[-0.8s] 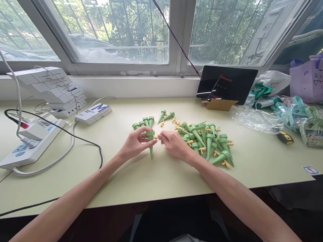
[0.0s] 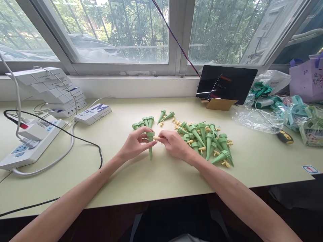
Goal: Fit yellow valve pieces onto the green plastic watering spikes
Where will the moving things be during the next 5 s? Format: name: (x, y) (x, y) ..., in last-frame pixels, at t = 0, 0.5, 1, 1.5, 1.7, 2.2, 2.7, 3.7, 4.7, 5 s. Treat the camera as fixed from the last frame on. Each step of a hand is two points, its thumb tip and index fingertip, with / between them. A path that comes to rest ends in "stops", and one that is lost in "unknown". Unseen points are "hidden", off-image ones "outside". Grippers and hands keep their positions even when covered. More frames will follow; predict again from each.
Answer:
green watering spike: (150, 143) (151, 143) (150, 143) (150, 143) (150, 143) (151, 143) (151, 142) (174, 117) (190, 115) (186, 128)
left hand: (156, 143)/(154, 135) (157, 143)/(155, 136) (156, 141)/(153, 135) (156, 142)/(155, 136) (156, 142)/(155, 136) (156, 142)/(155, 137) (156, 141)/(154, 136) (149, 131)/(151, 140) (153, 134)/(152, 143) (153, 134)/(152, 143)
right hand: (159, 138)/(162, 143) (160, 138)/(161, 145) (158, 137)/(160, 140) (159, 138)/(162, 142) (160, 137)/(161, 143) (160, 137)/(162, 143) (159, 136)/(161, 142) (176, 109)/(172, 110) (190, 109)/(186, 114) (184, 119)/(184, 125)

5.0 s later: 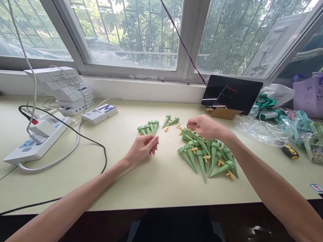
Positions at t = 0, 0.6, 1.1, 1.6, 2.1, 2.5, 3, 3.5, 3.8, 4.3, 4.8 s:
green watering spike: (191, 134) (195, 141) (196, 142) (195, 143) (195, 143) (195, 143) (195, 143) hidden hidden hidden hidden
left hand: (159, 138)/(157, 147) (160, 139)/(158, 148) (161, 140)/(158, 149) (161, 141)/(157, 150) (161, 141)/(157, 149) (160, 140)/(157, 149) (160, 140)/(157, 149) (160, 140)/(157, 149) (160, 140)/(157, 149) (159, 138)/(155, 148) (149, 123)/(147, 126)
right hand: (191, 126)/(190, 132) (195, 134)/(199, 141) (197, 135)/(197, 139) (186, 125)/(187, 127) (186, 132)/(183, 128) (185, 130)/(181, 129) (180, 131)/(177, 128) (175, 132)/(173, 132) (171, 132)/(169, 134) (165, 133)/(163, 136) (152, 156)/(151, 160)

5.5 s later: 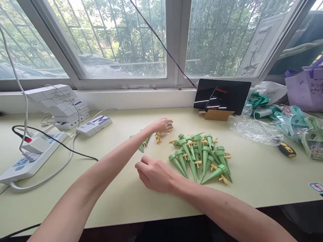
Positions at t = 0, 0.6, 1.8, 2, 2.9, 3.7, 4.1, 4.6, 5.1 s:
green watering spike: (169, 126) hidden hidden hidden (161, 140) (156, 136) (150, 144) (151, 146) (151, 149)
left hand: (173, 127)/(173, 124) (170, 135)/(171, 137) (167, 146)/(166, 149) (165, 147)/(166, 150) (158, 142)/(162, 141) (159, 140)/(156, 131) (153, 148)/(149, 134) (155, 150)/(154, 138) (155, 151)/(152, 141)
right hand: (141, 170)/(142, 176) (142, 172)/(143, 178) (142, 173)/(143, 178) (142, 173)/(143, 178) (142, 172)/(145, 179) (142, 171)/(145, 176) (153, 157)/(150, 161) (162, 144)/(157, 144) (160, 146)/(157, 146)

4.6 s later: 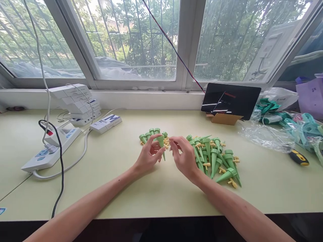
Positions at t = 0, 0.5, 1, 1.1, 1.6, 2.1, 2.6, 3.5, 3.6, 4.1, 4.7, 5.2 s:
green watering spike: (161, 145) (161, 147) (161, 147) (161, 147) (161, 147) (161, 146) (161, 148) (161, 150) stops
left hand: (165, 148)/(163, 137) (164, 149)/(162, 140) (165, 150)/(162, 140) (165, 149)/(162, 140) (165, 148)/(162, 140) (163, 147)/(161, 141) (160, 142)/(160, 139) (161, 144)/(160, 142) (161, 144)/(160, 142) stops
right hand: (172, 143)/(167, 143) (170, 144)/(167, 144) (169, 144)/(167, 146) (169, 144)/(167, 146) (169, 144)/(167, 146) (168, 143)/(167, 145) (168, 143)/(167, 146) (169, 145)/(168, 150) (169, 145)/(169, 151) (169, 146)/(168, 151) (168, 146)/(168, 151) (169, 146)/(169, 154)

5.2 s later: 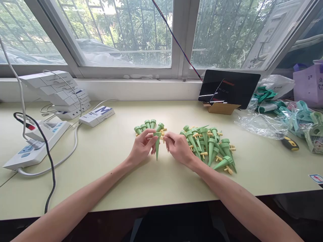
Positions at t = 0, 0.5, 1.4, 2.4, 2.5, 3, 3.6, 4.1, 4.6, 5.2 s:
right hand: (165, 137)/(166, 145) (164, 137)/(162, 141) (161, 141)/(160, 139) (162, 141)/(159, 140) (162, 141)/(159, 140) (160, 140)/(162, 136) (162, 139)/(164, 141) (161, 140)/(165, 143) stops

